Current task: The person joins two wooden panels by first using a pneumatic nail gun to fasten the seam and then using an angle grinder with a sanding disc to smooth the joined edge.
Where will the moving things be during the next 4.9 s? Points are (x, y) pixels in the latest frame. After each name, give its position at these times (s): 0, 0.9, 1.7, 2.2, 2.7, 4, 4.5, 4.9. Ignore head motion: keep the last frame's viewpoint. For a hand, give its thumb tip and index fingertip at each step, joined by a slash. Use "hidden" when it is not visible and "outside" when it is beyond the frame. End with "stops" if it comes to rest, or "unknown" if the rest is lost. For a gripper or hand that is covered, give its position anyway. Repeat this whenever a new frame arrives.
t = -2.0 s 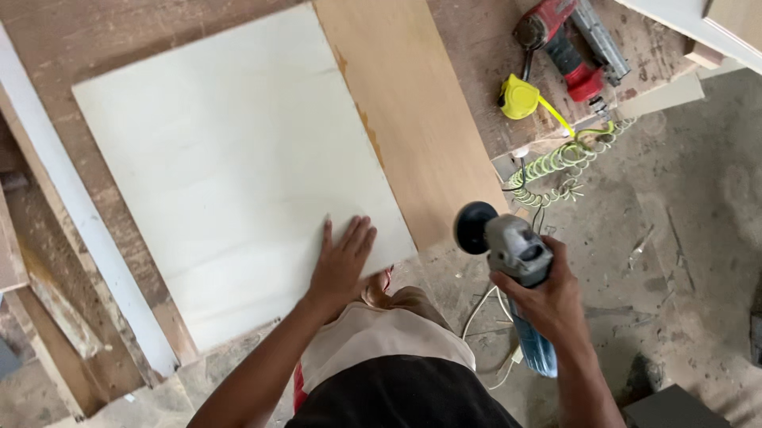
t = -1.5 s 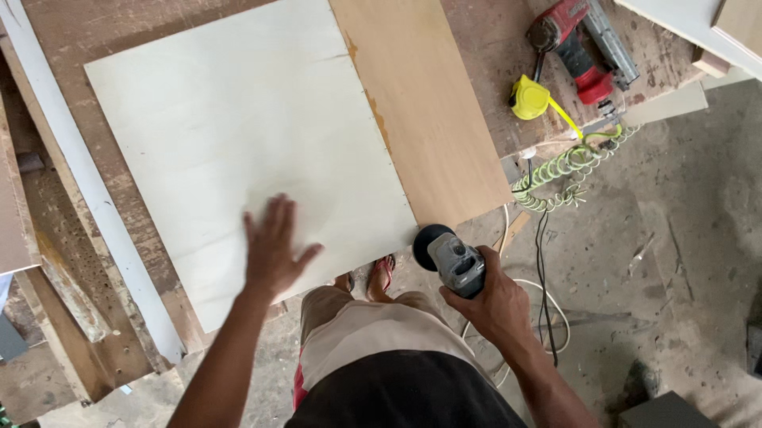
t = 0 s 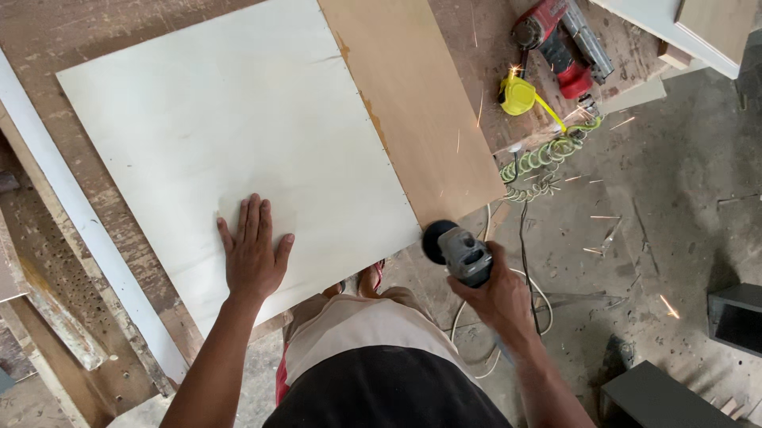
blue and grey angle grinder: (472, 269) (443, 238) (451, 235) (430, 198) (421, 188) (399, 144) (415, 135) (393, 113)
right hand: (448, 287)/(483, 254) (421, 255)/(455, 223) (428, 251)/(467, 220) (409, 214)/(448, 185) (397, 211)/(435, 179) (374, 155)/(418, 123) (391, 152)/(434, 119) (370, 128)/(410, 94)

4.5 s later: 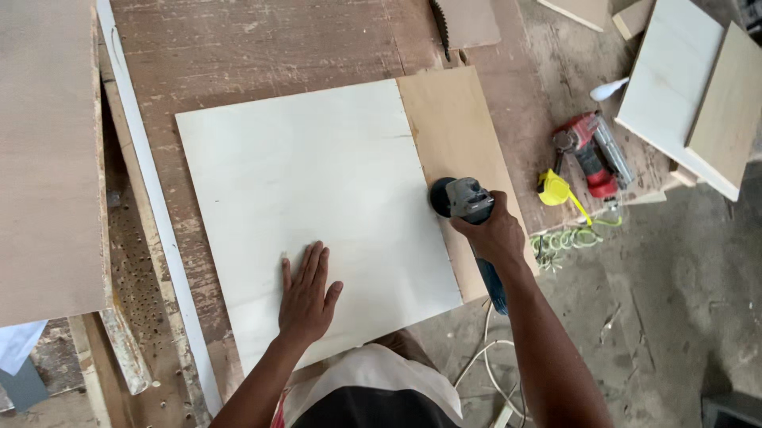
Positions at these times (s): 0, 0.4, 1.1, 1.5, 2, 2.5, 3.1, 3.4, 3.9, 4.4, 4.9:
blue and grey angle grinder: (473, 214) (457, 192) (449, 170) (457, 157) (438, 130) (444, 126) (430, 104) (443, 151) (476, 265) (505, 331) (513, 313)
left hand: (342, 287)/(328, 256) (342, 286)/(327, 255) (339, 287)/(326, 254) (339, 286)/(326, 253) (337, 286)/(323, 252) (325, 287)/(311, 252) stops
right hand: (450, 225)/(489, 202) (437, 203)/(472, 179) (435, 182)/(462, 160) (439, 168)/(471, 146) (421, 139)/(451, 119) (428, 136)/(459, 115) (412, 112)/(443, 91) (422, 161)/(457, 139) (453, 276)/(489, 255) (477, 338)/(515, 319) (487, 323)/(523, 304)

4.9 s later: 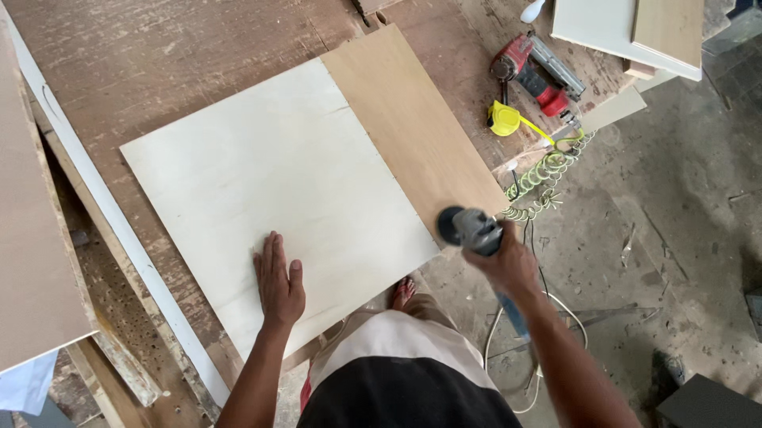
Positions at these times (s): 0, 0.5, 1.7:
blue and grey angle grinder: (483, 244) (461, 251) (356, 96)
right hand: (460, 260)/(493, 233) (445, 274)/(471, 241) (337, 107)/(368, 75)

